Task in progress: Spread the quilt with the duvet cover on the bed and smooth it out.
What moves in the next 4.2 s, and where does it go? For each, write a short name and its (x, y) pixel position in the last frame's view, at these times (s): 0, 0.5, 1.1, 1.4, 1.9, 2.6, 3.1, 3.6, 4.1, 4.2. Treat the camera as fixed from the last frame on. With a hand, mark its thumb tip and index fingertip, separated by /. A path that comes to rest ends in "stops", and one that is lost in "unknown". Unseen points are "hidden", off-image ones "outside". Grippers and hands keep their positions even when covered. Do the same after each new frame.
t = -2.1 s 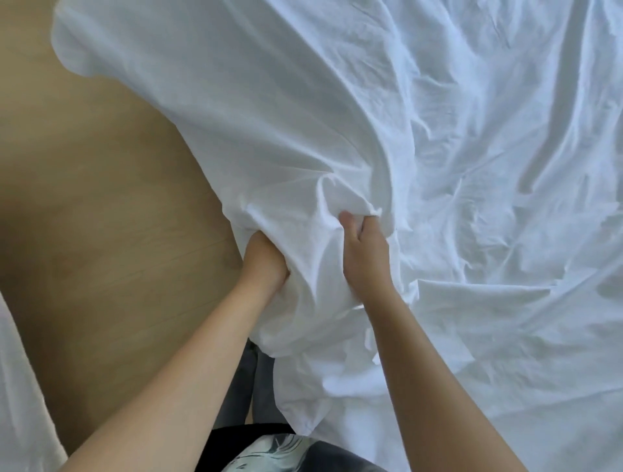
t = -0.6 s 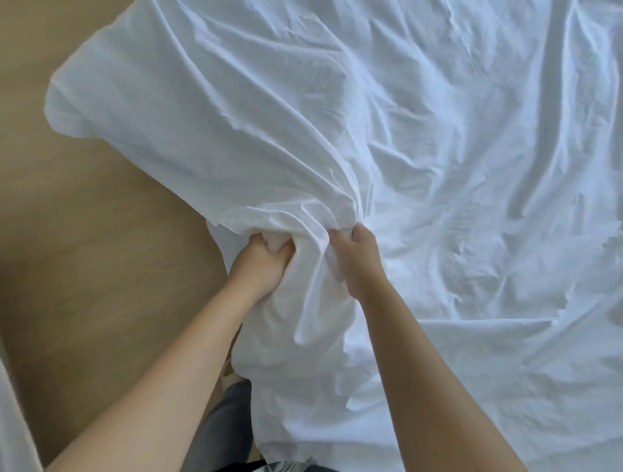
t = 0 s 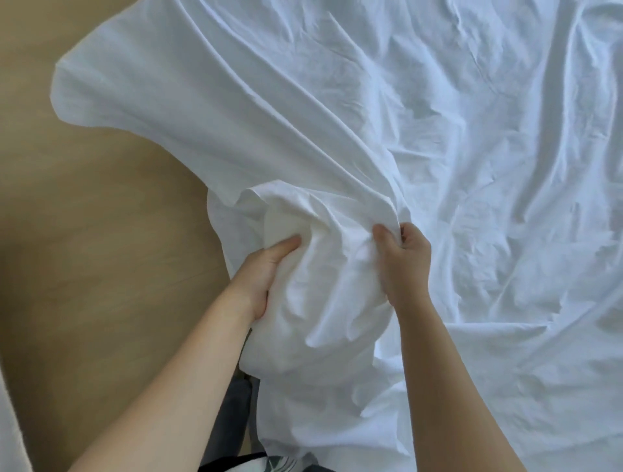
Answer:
white quilt in duvet cover: (419, 200) (413, 204) (410, 210) (442, 212) (412, 218) (368, 188) (395, 143) (386, 135) (380, 111) (386, 107)
right hand: (378, 226)/(392, 244) (334, 256)/(355, 261) (361, 255)/(355, 275) (352, 262)/(368, 291) (316, 268)/(327, 295) (334, 271)/(354, 240) (394, 257)/(390, 249) (356, 179)/(394, 138) (368, 124)/(381, 135) (381, 128)/(396, 135)

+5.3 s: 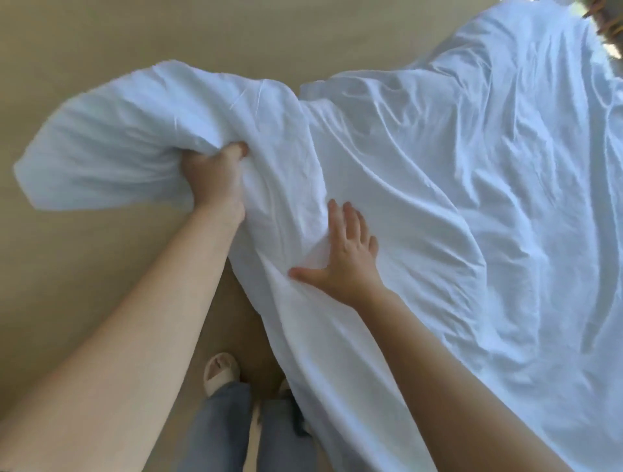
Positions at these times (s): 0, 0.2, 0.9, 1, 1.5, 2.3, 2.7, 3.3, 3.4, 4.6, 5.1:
white quilt in duvet cover: (448, 224) (450, 178) (423, 142) (411, 143) (416, 207) (417, 239) (427, 281) (501, 382) (475, 361) (462, 421) (461, 429)
left hand: (249, 150)/(229, 128) (262, 60)/(248, 36) (264, 87)/(254, 87) (251, 91)/(244, 98) (295, 149)/(282, 147) (268, 194)/(262, 199) (286, 296)/(251, 267) (414, 367)/(390, 430) (402, 347)/(387, 391) outside/(344, 470) outside
right hand: (289, 266)/(335, 195) (309, 183)/(321, 172) (268, 121)/(266, 129) (258, 125)/(270, 135) (272, 236)/(336, 206) (248, 255)/(270, 247) (306, 388)/(351, 356) (457, 410)/(453, 452) (394, 397)/(385, 429) outside outside

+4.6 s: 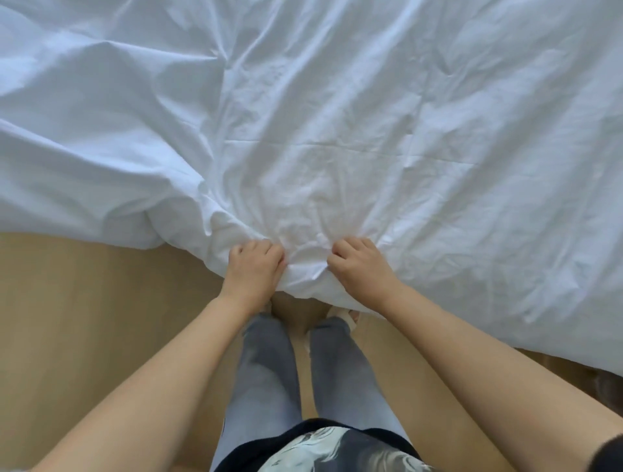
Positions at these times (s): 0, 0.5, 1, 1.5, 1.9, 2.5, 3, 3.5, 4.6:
white quilt in duvet cover: (341, 141) (344, 148) (349, 137) (361, 110) (392, 105) (469, 106) (535, 76) (451, 132) (489, 138)
left hand: (286, 260)/(274, 265) (297, 283)/(290, 276) (333, 219)/(320, 232) (324, 245)/(320, 277) (319, 184)/(316, 183) (349, 198)/(374, 192) (365, 225)/(365, 189) (307, 287)/(301, 280) (378, 285)/(369, 276)
right hand: (347, 274)/(344, 269) (346, 275)/(345, 273) (380, 205)/(375, 217) (397, 150)/(391, 142) (400, 166)/(403, 158) (499, 274)/(443, 264) outside (511, 330)/(520, 334) (464, 192)/(499, 218)

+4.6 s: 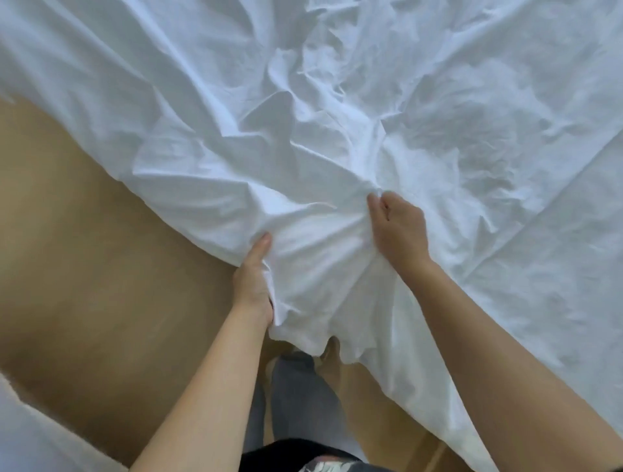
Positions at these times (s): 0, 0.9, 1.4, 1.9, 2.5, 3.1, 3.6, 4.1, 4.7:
white quilt in duvet cover: (399, 151) (421, 236) (495, 271) (521, 313) (589, 334) (575, 343) (615, 375) outside (616, 405)
left hand: (279, 234)/(281, 235) (358, 314)/(351, 310) (376, 335)/(364, 329) (466, 388)/(462, 387) (523, 425)/(511, 420) (509, 423)/(477, 402) outside outside outside
right hand: (375, 193)/(390, 219) (402, 315)/(441, 302) (507, 317)/(509, 327) (486, 386)/(504, 373) (499, 385)/(509, 417) (586, 392)/(597, 417) (593, 439)/(593, 452) outside outside

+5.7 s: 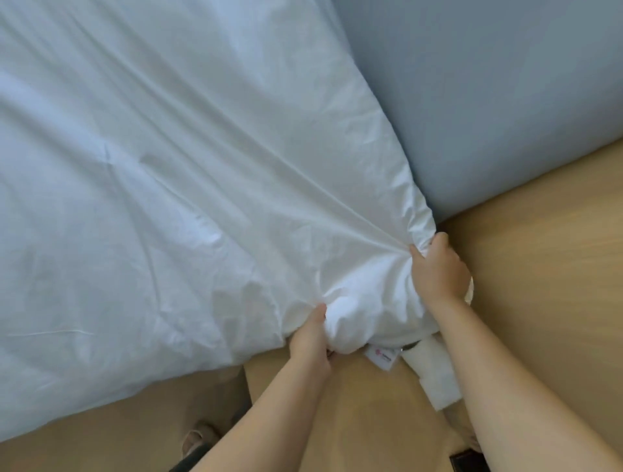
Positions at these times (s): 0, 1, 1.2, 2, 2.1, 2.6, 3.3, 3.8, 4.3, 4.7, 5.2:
white quilt in duvet cover: (195, 190) (21, 217) outside outside outside outside outside outside outside outside outside
left hand: (328, 304)/(326, 309) outside outside outside outside outside outside outside outside outside outside
right hand: (416, 243)/(432, 247) (46, 356)/(74, 303) outside/(16, 315) outside outside outside outside outside outside outside outside

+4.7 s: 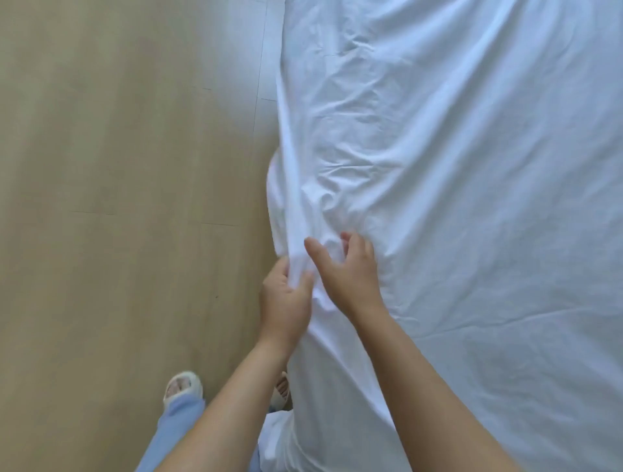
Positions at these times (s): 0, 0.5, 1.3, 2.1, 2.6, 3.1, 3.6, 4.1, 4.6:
white quilt in duvet cover: (458, 224) (487, 162) (519, 136) (553, 136) (508, 104) (489, 80) (439, 80) (414, 34) (392, 2)
left hand: (311, 267)/(315, 270) (343, 209)/(328, 207) (450, 155)/(471, 154) (362, 176)/(365, 187) (290, 175)/(297, 181) (257, 164)/(269, 172) (292, 96)/(313, 113) (301, 105)/(311, 96) outside/(319, 9)
right hand: (306, 240)/(336, 232) (483, 209)/(482, 214) (498, 223)/(513, 214) (595, 206)/(600, 200) (316, 221)/(317, 207) (337, 211)/(338, 207) (295, 210)/(304, 222) (273, 86)/(323, 77) (332, 59)/(329, 59)

